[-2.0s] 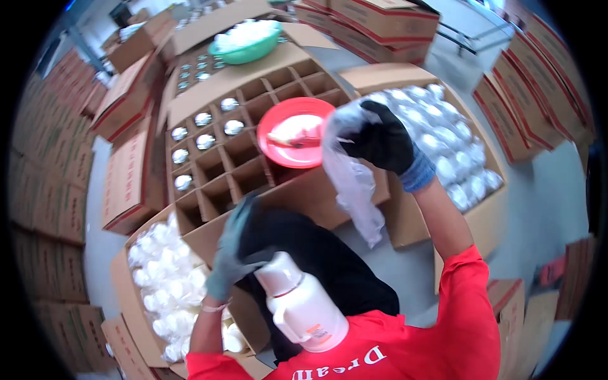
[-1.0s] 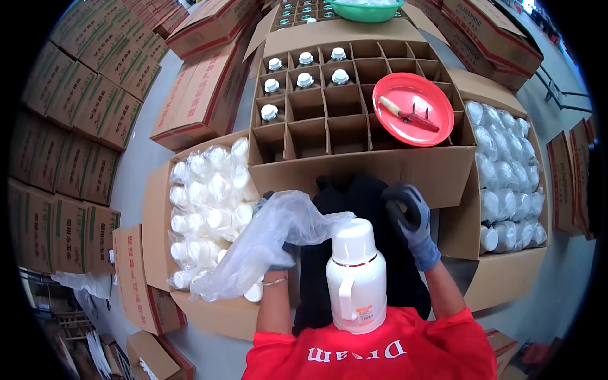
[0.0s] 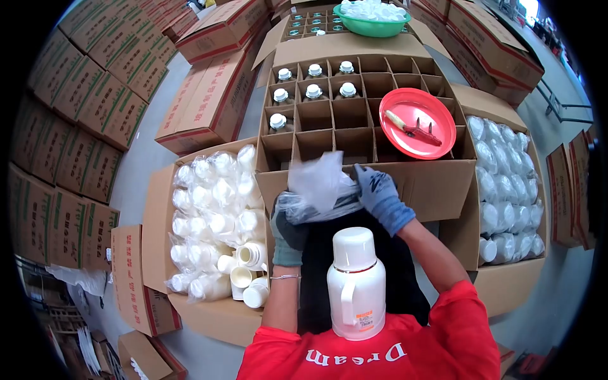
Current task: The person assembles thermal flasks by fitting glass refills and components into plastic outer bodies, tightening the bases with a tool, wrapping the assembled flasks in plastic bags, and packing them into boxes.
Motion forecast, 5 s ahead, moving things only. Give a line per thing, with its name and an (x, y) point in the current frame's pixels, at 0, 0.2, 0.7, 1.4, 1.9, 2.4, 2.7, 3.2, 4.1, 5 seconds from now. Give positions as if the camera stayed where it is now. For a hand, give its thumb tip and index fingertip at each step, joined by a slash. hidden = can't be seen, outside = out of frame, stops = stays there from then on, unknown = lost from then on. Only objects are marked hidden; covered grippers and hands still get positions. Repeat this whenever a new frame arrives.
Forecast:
pale lavender thermal flask: (356, 287) (356, 287) (346, 290) (327, 265) (477, 212) (494, 208) (491, 246) stops
clear plastic bag: (318, 190) (330, 205) (325, 278) (311, 253) (470, 211) (491, 205) (491, 242) stops
pale lavender flask body with handle: (485, 250) (485, 250) (485, 250) (485, 250) (543, 231) (555, 229) (407, 234) (384, 275) (373, 270) (373, 250)
round lavender flask base: hidden hidden hidden hidden hidden hidden hidden hidden (354, 228) (323, 161)
pale lavender cup lid: (488, 250) (488, 250) (488, 250) (488, 250) (560, 233) (564, 235) hidden hidden hidden hidden
left hand: (294, 203)/(298, 190) (304, 240)/(300, 224) (307, 347)/(317, 335) (340, 245)/(329, 237) (481, 209)/(479, 206) (504, 203)/(502, 199) (412, 198)/(412, 179) (366, 231)/(366, 201) (339, 244)/(334, 208) (326, 160)/(334, 133)
right hand: (360, 194)/(357, 170) (385, 191)/(387, 171) (399, 334)/(394, 324) (489, 243)/(488, 239) (545, 261)/(548, 250) (528, 262)/(538, 245) (423, 276)/(433, 243) (376, 250)/(372, 227) (398, 225)/(395, 208) (340, 188)/(326, 155)

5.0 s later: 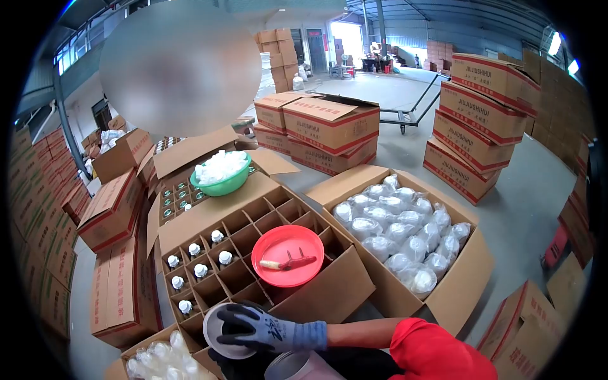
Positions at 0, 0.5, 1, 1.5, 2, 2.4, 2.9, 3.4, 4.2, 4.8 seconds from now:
pale lavender flask body with handle: (304, 370) (304, 370) (304, 370) (298, 379) (315, 379) (315, 379) outside outside outside outside
round lavender flask base: (228, 331) (239, 333) (238, 329) (243, 297) stops
silver glass refill: (225, 258) (225, 258) (225, 258) (224, 261) (207, 255) (232, 329) hidden hidden hidden hidden
left hand: (223, 334)/(221, 311) (230, 344)/(216, 325) (255, 352)/(230, 333) (268, 357)/(263, 338) (219, 326)/(213, 313) (210, 330)/(206, 316) outside outside outside outside
right hand: (246, 346)/(219, 333) (241, 332)/(230, 329) (237, 339)/(223, 316) (216, 271)/(220, 260) (214, 252)/(206, 239) (280, 341)/(264, 322) outside/(344, 376) outside/(284, 374) outside/(255, 373) outside/(319, 375)

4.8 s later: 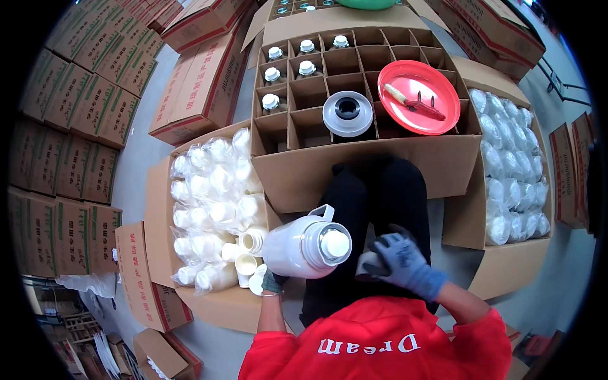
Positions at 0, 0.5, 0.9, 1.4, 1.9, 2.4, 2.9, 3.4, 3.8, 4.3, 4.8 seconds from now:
pale lavender flask body with handle: (296, 247) (299, 251) (305, 252) (311, 232) (364, 255) (367, 255) (367, 255) (374, 269) (379, 289) (388, 285) (382, 293)
round lavender flask base: (348, 113) (348, 113) (348, 113) (348, 113) (345, 114) (341, 122) (347, 203) (357, 235) (398, 281) (428, 283) (419, 299)
pale lavender cup lid: (371, 266) (384, 230) (358, 239) (381, 229) (369, 299) (369, 299) (369, 299) (380, 297) hidden hidden hidden
left hand: (295, 260)/(290, 243) (291, 265)/(286, 249) (293, 268)/(287, 253) (282, 248)/(279, 231) (378, 215)/(370, 208) (360, 147)/(339, 112) (353, 228)/(361, 195) (364, 260)/(375, 232) (368, 243)/(364, 221) (367, 264)/(361, 248) (371, 270)/(374, 261)
right hand: (372, 274)/(376, 247) (388, 239)/(397, 213) (361, 275)/(364, 240) (387, 253)/(390, 206) (355, 122)/(340, 103) (346, 123)/(334, 108) (394, 158)/(385, 154) (355, 222)/(346, 212) (405, 296)/(399, 245) (420, 292)/(426, 254) (407, 317)/(400, 286)

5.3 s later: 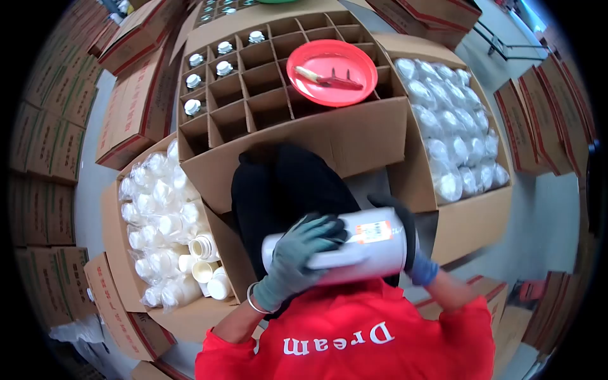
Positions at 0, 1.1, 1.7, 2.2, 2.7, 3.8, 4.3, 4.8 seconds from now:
pale lavender flask body with handle: (353, 247) (257, 196) (247, 214) (267, 176) (254, 197) (296, 253) (309, 263) (309, 263)
round lavender flask base: (401, 240) (284, 160) (268, 182) (317, 154) (286, 169) hidden hidden hidden
pale lavender cup lid: (276, 253) hidden hidden (182, 197) hidden (279, 191) (291, 210) (291, 210)
red two-pronged tool: (340, 84) (333, 83) (301, 189) (328, 145) (317, 177) (340, 85) stops
clear plastic bag: hidden hidden hidden hidden hidden (438, 182) (358, 91) (239, 108)
left hand: (326, 263)/(340, 243) (211, 189)/(215, 177) (230, 186)/(234, 179) (233, 185)/(236, 179) (214, 184)/(216, 175) (280, 238)/(257, 176) (309, 170)/(296, 97) (240, 132)/(231, 119)
right hand: (391, 225)/(370, 207) (333, 91)/(326, 69) (298, 184)/(273, 180) (317, 154)/(309, 162) (317, 177)/(290, 155) (433, 152)/(442, 155) (386, 4)/(356, 3) (255, 122)/(247, 84)

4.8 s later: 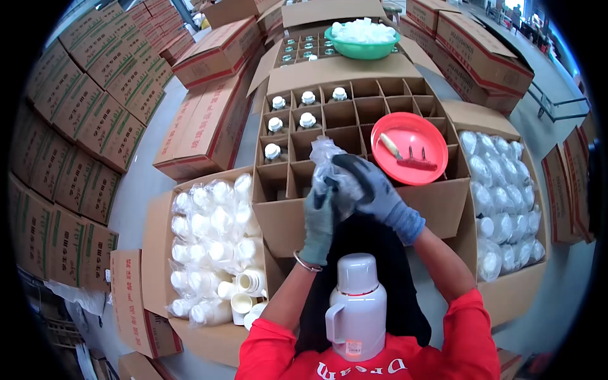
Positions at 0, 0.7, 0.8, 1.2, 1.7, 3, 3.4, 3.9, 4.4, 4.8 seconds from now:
pale lavender flask body with handle: (357, 321) (357, 321) (357, 321) (365, 315) (354, 324) (221, 351) (230, 349) (230, 350) (232, 350) (197, 322)
round lavender flask base: hidden hidden hidden hidden hidden (219, 333) (229, 325) (227, 327) (232, 325) hidden
pale lavender cup lid: (357, 274) (357, 274) (357, 274) (381, 259) (352, 274) hidden hidden hidden hidden hidden
clear plastic bag: (333, 176) (311, 239) (319, 234) (372, 293) (360, 304) (223, 360) (230, 356) (230, 357) (231, 357) (197, 321)
cream flask body with handle: hidden (234, 306) (234, 306) (234, 306) (234, 306) (234, 306) (234, 306) (232, 306) (227, 302) (207, 279)
cream cup lid: (241, 304) (241, 304) (241, 304) (241, 304) (241, 304) (212, 267) (240, 282) (250, 283) stops
left hand: (327, 196)/(321, 181) (295, 253)/(291, 239) (301, 257)/(295, 242) (325, 343)/(325, 322) (327, 320)/(315, 306) (235, 366)/(233, 360) (241, 363)/(238, 359) (241, 361)/(237, 357) (251, 356)/(239, 355) (220, 294)/(210, 287)
right hand: (348, 195)/(347, 157) (351, 241)/(344, 205) (367, 224)/(361, 199) (396, 331)/(393, 321) (392, 350)/(387, 339) (212, 263)/(213, 255) (238, 289)/(234, 285) (228, 300)/(218, 285) (212, 287)/(226, 285) (208, 301)/(209, 282)

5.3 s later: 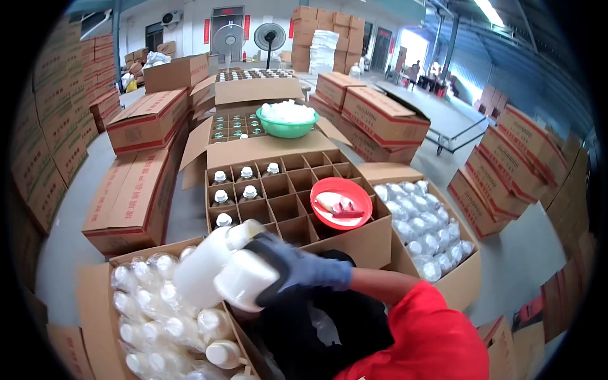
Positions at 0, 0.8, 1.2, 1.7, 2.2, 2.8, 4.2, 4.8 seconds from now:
cream flask body with handle: (207, 266) (332, 268) (339, 287) (353, 320) (351, 319) (355, 313) (325, 311) (333, 344)
cream cup lid: (245, 280) (413, 245) (380, 312) (370, 332) (368, 336) hidden (334, 349) (384, 340)
round cream flask base: hidden hidden (327, 249) (348, 289) (343, 291) (343, 282) hidden (288, 221)
silver glass refill: (224, 220) (224, 220) (224, 220) (224, 220) (224, 220) (224, 220) (269, 233) (284, 343)
left hand: (191, 346)/(181, 337) (278, 279)/(291, 268) (312, 267)/(314, 263) (331, 300)/(330, 292) (303, 314)/(299, 303) (346, 304)/(331, 275) (233, 251)/(246, 229) (296, 345)/(270, 332)
right hand: (265, 304)/(247, 248) (399, 280)/(411, 229) (379, 323)/(374, 297) (355, 315)/(347, 306) (369, 284)/(359, 276) (354, 259)/(334, 257) (294, 251)/(282, 229) (384, 341)/(373, 310)

